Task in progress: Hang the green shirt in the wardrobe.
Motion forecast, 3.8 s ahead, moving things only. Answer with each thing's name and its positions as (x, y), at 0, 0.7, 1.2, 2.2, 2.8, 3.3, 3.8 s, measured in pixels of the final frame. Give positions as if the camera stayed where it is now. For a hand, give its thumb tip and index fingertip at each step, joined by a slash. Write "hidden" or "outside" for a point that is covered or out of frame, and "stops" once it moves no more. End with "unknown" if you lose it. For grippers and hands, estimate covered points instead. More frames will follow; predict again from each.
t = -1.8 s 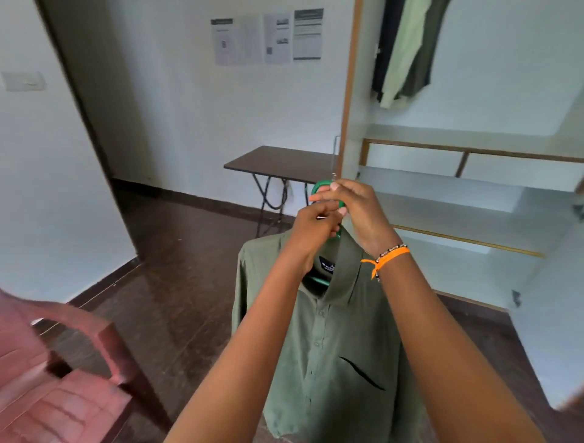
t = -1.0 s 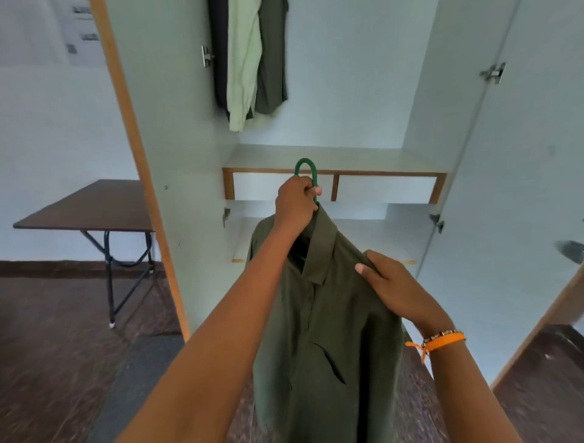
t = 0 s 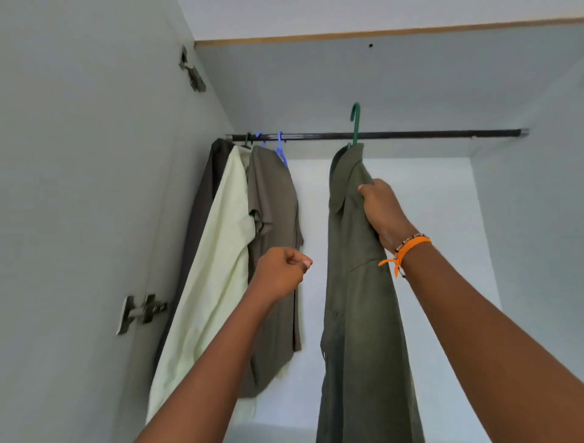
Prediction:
olive green shirt: (363, 315) (326, 227) (321, 232) (286, 278) (307, 337) hidden hidden
green plastic hanger: (356, 126) (325, 142) (322, 152) (295, 157) hidden hidden hidden
left hand: (305, 261)/(313, 264) (301, 204)/(307, 204) (298, 206)/(302, 206) (263, 347)/(259, 335) outside unknown
right hand: (361, 189)/(354, 194) (328, 153)/(324, 154) (321, 158)/(319, 157) (272, 344)/(267, 320) outside unknown

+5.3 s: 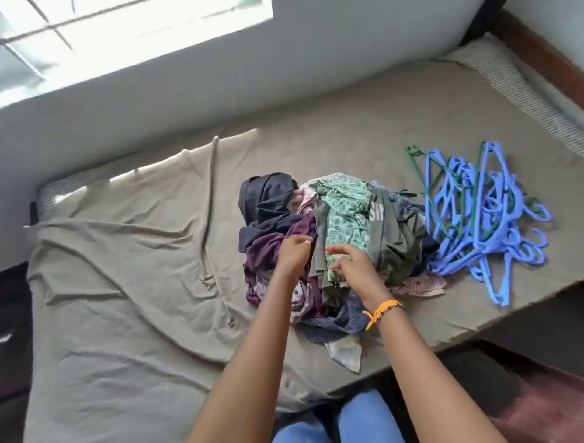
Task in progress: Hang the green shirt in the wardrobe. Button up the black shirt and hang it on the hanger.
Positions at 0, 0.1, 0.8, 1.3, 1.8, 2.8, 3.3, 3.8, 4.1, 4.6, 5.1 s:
black button-up shirt: (267, 203) (267, 203) (281, 159) (383, 42) (437, 210) outside outside hidden hidden hidden (408, 237)
left hand: (307, 248)/(316, 242) (294, 232)/(294, 225) (286, 161)/(289, 147) (290, 88)/(300, 71) (458, 195)/(459, 155) outside unknown
right hand: (342, 258)/(325, 250) (331, 245)/(317, 240) (316, 158)/(307, 164) (403, 27)/outside (500, 178)/(516, 156) outside unknown

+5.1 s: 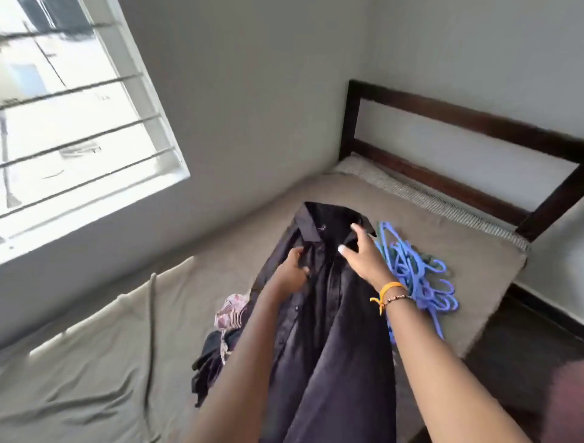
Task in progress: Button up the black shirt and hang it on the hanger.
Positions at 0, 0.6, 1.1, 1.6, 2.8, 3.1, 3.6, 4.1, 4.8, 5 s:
black button-up shirt: (328, 329) (319, 342) (316, 345) (326, 347) (321, 337) (319, 341) (321, 333) (315, 335) (321, 334) (322, 332)
left hand: (305, 269)/(303, 250) (281, 328)/(273, 318) (338, 353)/(334, 349) (344, 286)/(352, 290) (313, 312)/(319, 312) (291, 281)/(281, 273) (323, 282)/(328, 268) (348, 341)/(340, 335) (328, 329)/(323, 322) (324, 323)/(323, 322)
right hand: (339, 248)/(351, 226) (358, 332)/(358, 324) (365, 314)/(370, 308) (362, 305)/(378, 303) (331, 343)/(334, 353) (306, 299)/(303, 293) (342, 299)/(339, 287) (344, 278)/(349, 283) (345, 306)/(341, 295) (348, 309)/(339, 294)

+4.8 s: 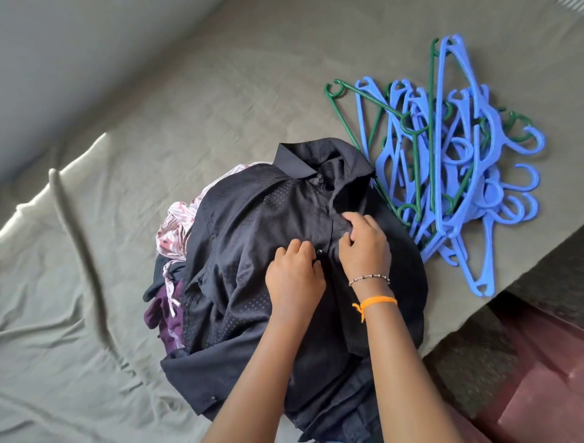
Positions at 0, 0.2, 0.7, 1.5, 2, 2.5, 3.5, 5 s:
black button-up shirt: (306, 279) (306, 282) (308, 285) (307, 294) (307, 293) (309, 293) (307, 308) (303, 308)
left hand: (317, 269)/(309, 263) (311, 264)/(308, 263) (327, 248)/(319, 245) (329, 252)/(329, 251) (331, 251)/(329, 257) (306, 258)/(317, 249) (317, 311)/(323, 311) (297, 329)/(309, 317)
right hand: (350, 231)/(345, 211) (353, 242)/(341, 214) (345, 254)/(345, 248) (337, 255)/(336, 247) (325, 258)/(328, 256) (343, 256)/(335, 253) (331, 313)/(336, 302) (339, 310)/(330, 318)

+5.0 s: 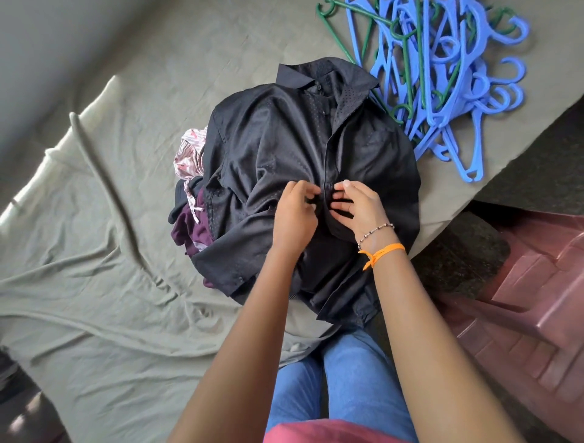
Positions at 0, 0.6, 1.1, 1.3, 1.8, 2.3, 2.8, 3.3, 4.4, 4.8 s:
black button-up shirt: (310, 187) (309, 192) (311, 183) (312, 183) (311, 185) (310, 182) (310, 182) (310, 182) (307, 188) (301, 196)
left hand: (306, 208)/(316, 196) (302, 203)/(316, 181) (326, 185)/(329, 189) (329, 188)/(327, 190) (325, 189)/(328, 189) (325, 192)/(328, 192) (328, 186)/(327, 192) (310, 195)/(322, 194) (279, 253)/(272, 239) (308, 270)/(307, 269)
right hand: (341, 185)/(333, 190) (322, 199)/(336, 182) (332, 190)/(334, 187) (331, 191)/(328, 189) (335, 189)/(331, 187) (329, 193)/(330, 191) (326, 194)/(330, 191) (335, 193)/(329, 193) (315, 250)/(317, 247) (328, 240)/(338, 235)

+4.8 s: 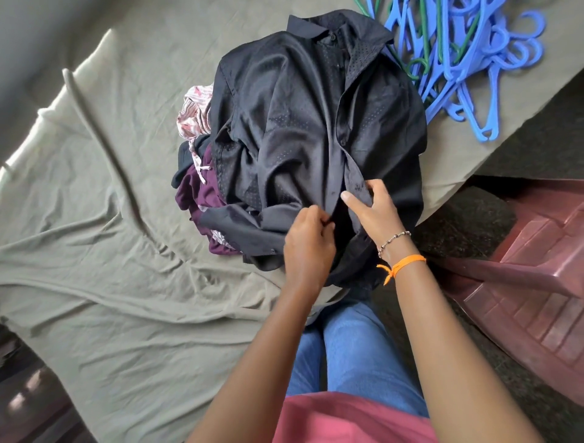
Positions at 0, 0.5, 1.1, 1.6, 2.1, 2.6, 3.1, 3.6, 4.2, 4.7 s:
black button-up shirt: (318, 146) (319, 151) (319, 151) (321, 159) (319, 161) (322, 162) (321, 166) (321, 186) (326, 197) (330, 203)
left hand: (323, 223)/(323, 222) (304, 256)/(313, 246) (314, 227)/(314, 225) (330, 247)/(328, 254) (333, 245)/(332, 253) (326, 241)/(332, 251) (273, 265)/(279, 243) (305, 314)/(303, 307) (318, 281)/(327, 272) (318, 258)/(327, 254)
right hand: (344, 193)/(354, 189) (338, 253)/(343, 244) (334, 245)/(339, 245) (337, 247)/(340, 249) (339, 251)/(337, 249) (335, 247)/(336, 247) (310, 256)/(337, 241) (332, 257)/(349, 241) (352, 275)/(353, 279) (350, 270)/(351, 265)

